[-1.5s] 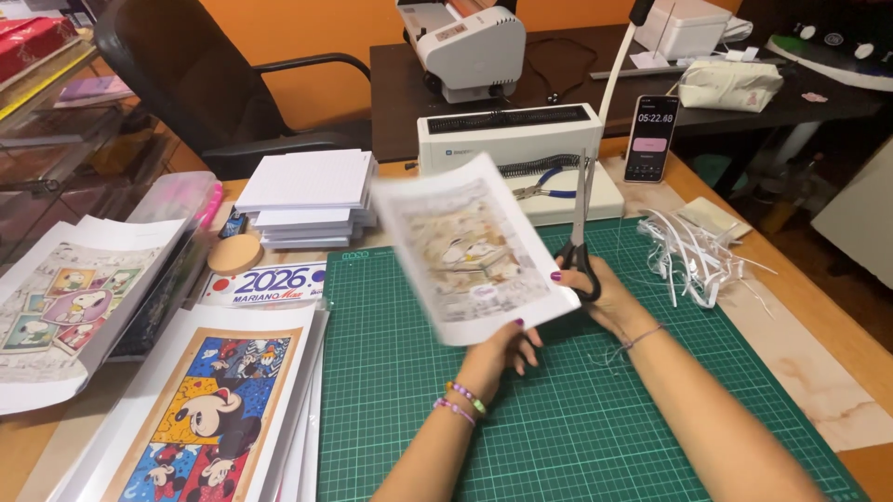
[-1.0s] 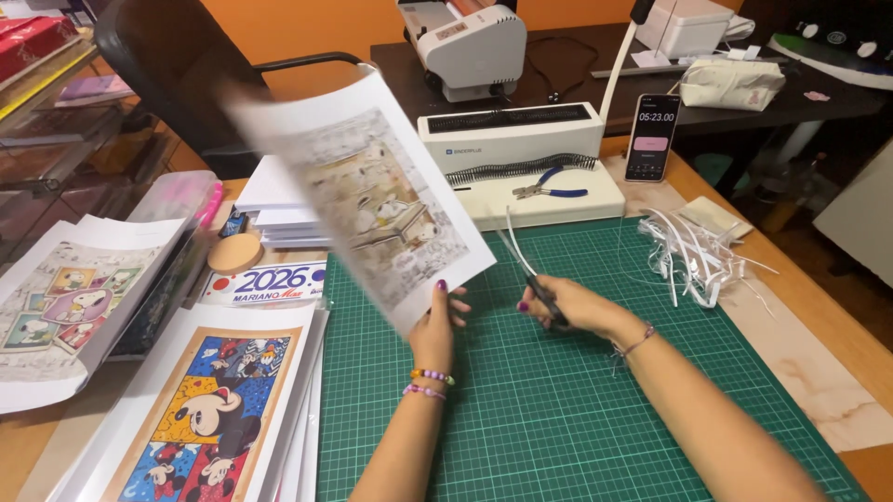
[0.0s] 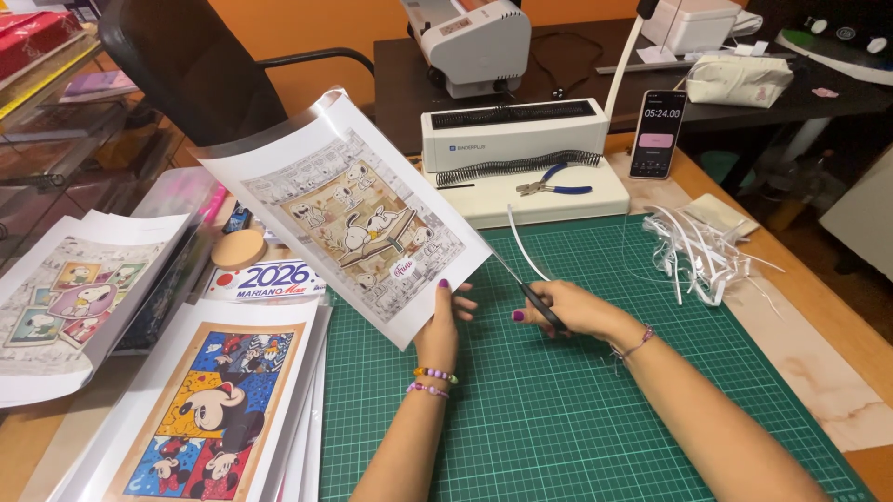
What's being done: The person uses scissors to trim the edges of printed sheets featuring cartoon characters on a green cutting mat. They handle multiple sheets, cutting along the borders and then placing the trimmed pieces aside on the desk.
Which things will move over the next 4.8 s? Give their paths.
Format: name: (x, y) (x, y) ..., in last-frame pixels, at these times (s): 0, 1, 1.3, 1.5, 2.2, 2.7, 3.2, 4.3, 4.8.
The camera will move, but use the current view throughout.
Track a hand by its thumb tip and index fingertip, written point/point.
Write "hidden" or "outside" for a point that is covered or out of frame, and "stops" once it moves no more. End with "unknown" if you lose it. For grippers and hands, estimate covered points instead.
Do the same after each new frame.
laminated beige Snoopy print sheet: (354, 223) (398, 223) (395, 223) (409, 228) (445, 230) (465, 234) (471, 237) (483, 258) (481, 266)
black-handled scissors: (523, 287) (534, 278) (532, 279) (536, 281) (558, 299) hidden hidden hidden hidden
left hand: (444, 279)/(468, 286) (473, 293)/(501, 306) (471, 293)/(500, 306) (479, 298)/(506, 313) (503, 309)/(526, 327) (518, 317)/(536, 336) (519, 321)/(536, 341) (523, 342)/(537, 366) (522, 344)/(532, 359)
right hand: (509, 318)/(532, 320) (524, 312)/(542, 316) (523, 312)/(541, 316) (522, 310)/(539, 315) (543, 302)/(547, 302) (553, 293)/(549, 298) (539, 278)/(539, 284) (545, 280)/(552, 289) (528, 270)/(535, 283)

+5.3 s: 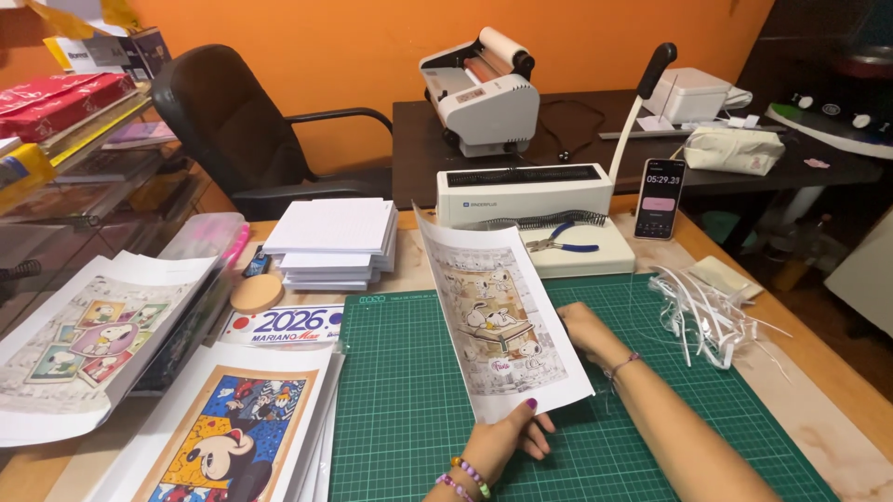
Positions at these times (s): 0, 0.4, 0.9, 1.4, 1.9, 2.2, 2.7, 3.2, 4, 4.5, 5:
laminated beige Snoopy print sheet: (501, 317) (506, 318) (508, 316) (428, 293) (456, 307) (460, 276) (359, 301) (340, 301) (360, 289) (363, 294) (374, 296)
black-handled scissors: hidden hidden (560, 295) (589, 278) (564, 285) (579, 279) (566, 272) (523, 339) (528, 319) stops
left hand: (534, 399)/(549, 428) (540, 404)/(553, 433) (542, 403)/(557, 435) (405, 352)/(406, 360) (379, 340)/(388, 331) (431, 349)/(427, 329) (407, 326)/(429, 340) (394, 322)/(414, 332) (402, 329)/(421, 339) (406, 330)/(424, 339) (415, 334)/(430, 342)
right hand: (538, 325)/(543, 338) (536, 315)/(552, 328) (541, 316)/(552, 325) (578, 304)/(581, 305) (548, 316)/(553, 307) (546, 308)/(551, 298) (548, 303)/(549, 302) (525, 371)/(536, 376) (518, 346)/(536, 354) stops

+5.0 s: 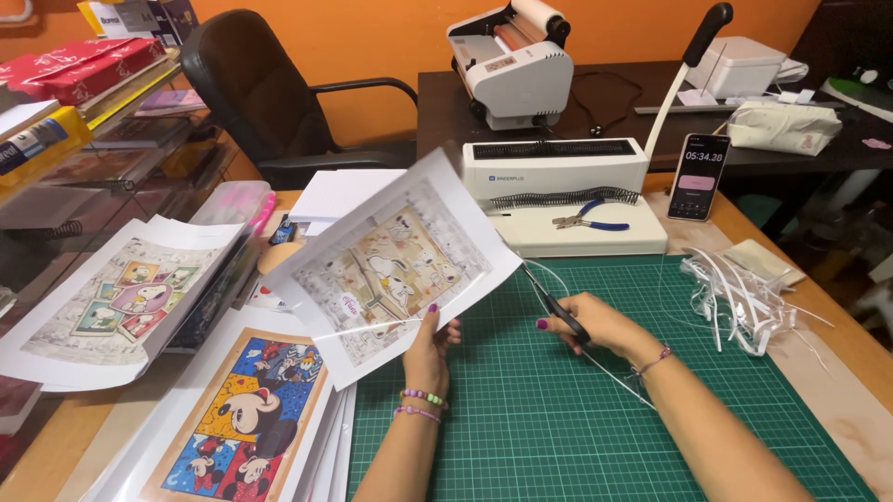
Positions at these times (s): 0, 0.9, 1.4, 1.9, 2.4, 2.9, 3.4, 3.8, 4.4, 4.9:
laminated beige Snoopy print sheet: (393, 268) (416, 270) (449, 286) (452, 286) (464, 290) (464, 289) (477, 292) (471, 291) (476, 301) (485, 285)
black-handled scissors: (548, 298) (556, 297) (573, 304) (577, 310) (580, 324) (585, 322) (581, 286) (579, 262) (596, 255) (590, 260)
left hand: (434, 307)/(448, 315) (452, 310)/(468, 324) (480, 331)/(490, 336) (481, 332)/(491, 341) (492, 337)/(501, 345) (494, 338)/(506, 351) (501, 341)/(514, 358) (492, 338)/(503, 347) (461, 331)/(462, 337) (441, 314)/(453, 308)
right hand: (535, 327)/(556, 335) (538, 322)/(560, 330) (549, 317)/(557, 325) (548, 316)/(560, 328) (568, 307)/(554, 317) (576, 313)/(572, 323) (559, 291)/(558, 306) (567, 283)/(570, 301) (574, 288)/(582, 270) (562, 299)/(567, 294)

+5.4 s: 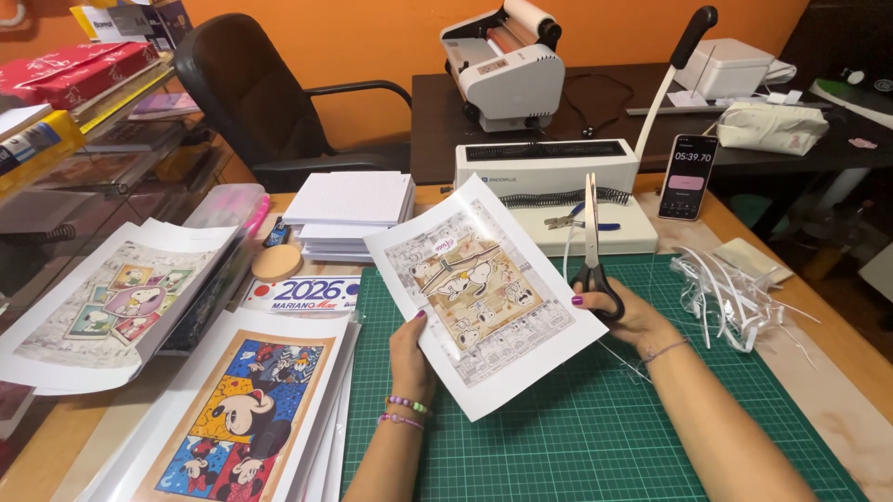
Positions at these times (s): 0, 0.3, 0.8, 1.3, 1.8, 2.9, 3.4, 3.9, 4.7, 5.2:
laminated beige Snoopy print sheet: (481, 293) (483, 293) (482, 294) (485, 296) (466, 288) (379, 270) (397, 281) (497, 281) (520, 300) (489, 285)
black-handled scissors: (592, 262) (594, 263) (596, 266) (597, 268) (582, 265) (555, 310) (540, 342) (555, 350) stops
left hand: (431, 317)/(437, 324) (430, 314)/(436, 322) (426, 315)/(432, 325) (428, 317)/(434, 326) (425, 317)/(438, 332) (419, 312)/(399, 306) (450, 320)/(415, 312) (486, 340)/(482, 322) (458, 327)/(463, 324) (412, 325)/(426, 337)
right hand: (560, 302)/(563, 303) (566, 295)/(565, 298) (574, 297)/(565, 301) (576, 300)/(567, 302) (559, 298)/(558, 284) (579, 340)/(580, 337) (563, 355)/(565, 344) (599, 273)/(595, 254) (605, 261)/(607, 253) (545, 305)/(542, 277)

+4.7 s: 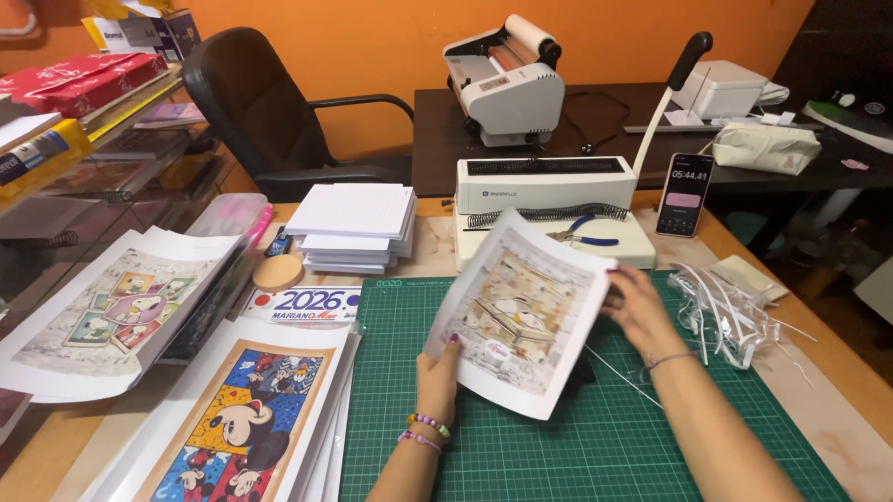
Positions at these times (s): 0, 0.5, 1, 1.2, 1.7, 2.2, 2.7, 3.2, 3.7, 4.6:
laminated beige Snoopy print sheet: (520, 311) (490, 296) (491, 277) (492, 274) (454, 277) (285, 271) (123, 307) stops
thin white trimmed strips: (600, 360) (600, 360) (600, 360) (600, 360) (600, 360) (600, 360) (600, 360) (561, 293) (579, 327) (551, 289)
left hand: (458, 338)/(463, 335) (412, 335)/(426, 347) (429, 329)/(438, 324) (412, 329)/(438, 322) (386, 323)/(409, 304) (373, 314)/(397, 299) (387, 318)/(411, 305) (434, 326)/(445, 322) (456, 340)/(466, 337) (457, 341)/(468, 340)
right hand: (603, 274)/(605, 266) (544, 317)/(542, 289) (555, 308)/(555, 308) (556, 305)/(555, 306) (530, 302)/(527, 300) (374, 294)/(373, 291) (240, 279)/(239, 285) (554, 312)/(553, 304) (580, 344)/(591, 322) (560, 291)/(558, 300)

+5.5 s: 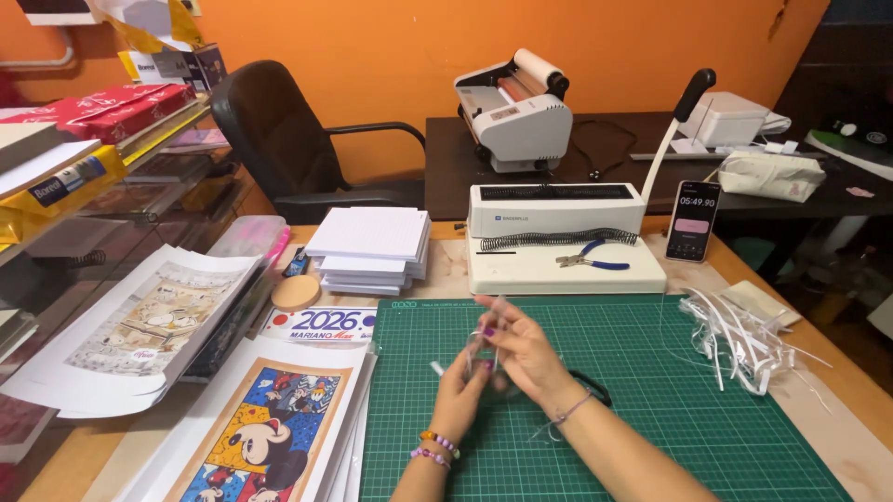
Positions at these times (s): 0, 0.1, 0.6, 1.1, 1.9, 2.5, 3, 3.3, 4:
thin white trimmed strips: (483, 349) (489, 339) (447, 379) (441, 393) (467, 355) (474, 364) (478, 340) (493, 358) hidden
left hand: (487, 367)/(486, 338) (485, 355)/(496, 355) (420, 340)/(425, 346) (409, 341)/(420, 345) (440, 350)/(481, 336) (474, 347)/(523, 344) (469, 347)/(471, 323) (476, 350)/(485, 331) (511, 368)/(517, 373)
right hand: (485, 332)/(478, 298) (494, 323)/(483, 302) (463, 378)/(455, 373) (445, 393)/(453, 383) (458, 374)/(456, 363) (485, 347)/(500, 372) (494, 351)/(471, 313) (496, 355)/(493, 366) (500, 346)/(483, 325)

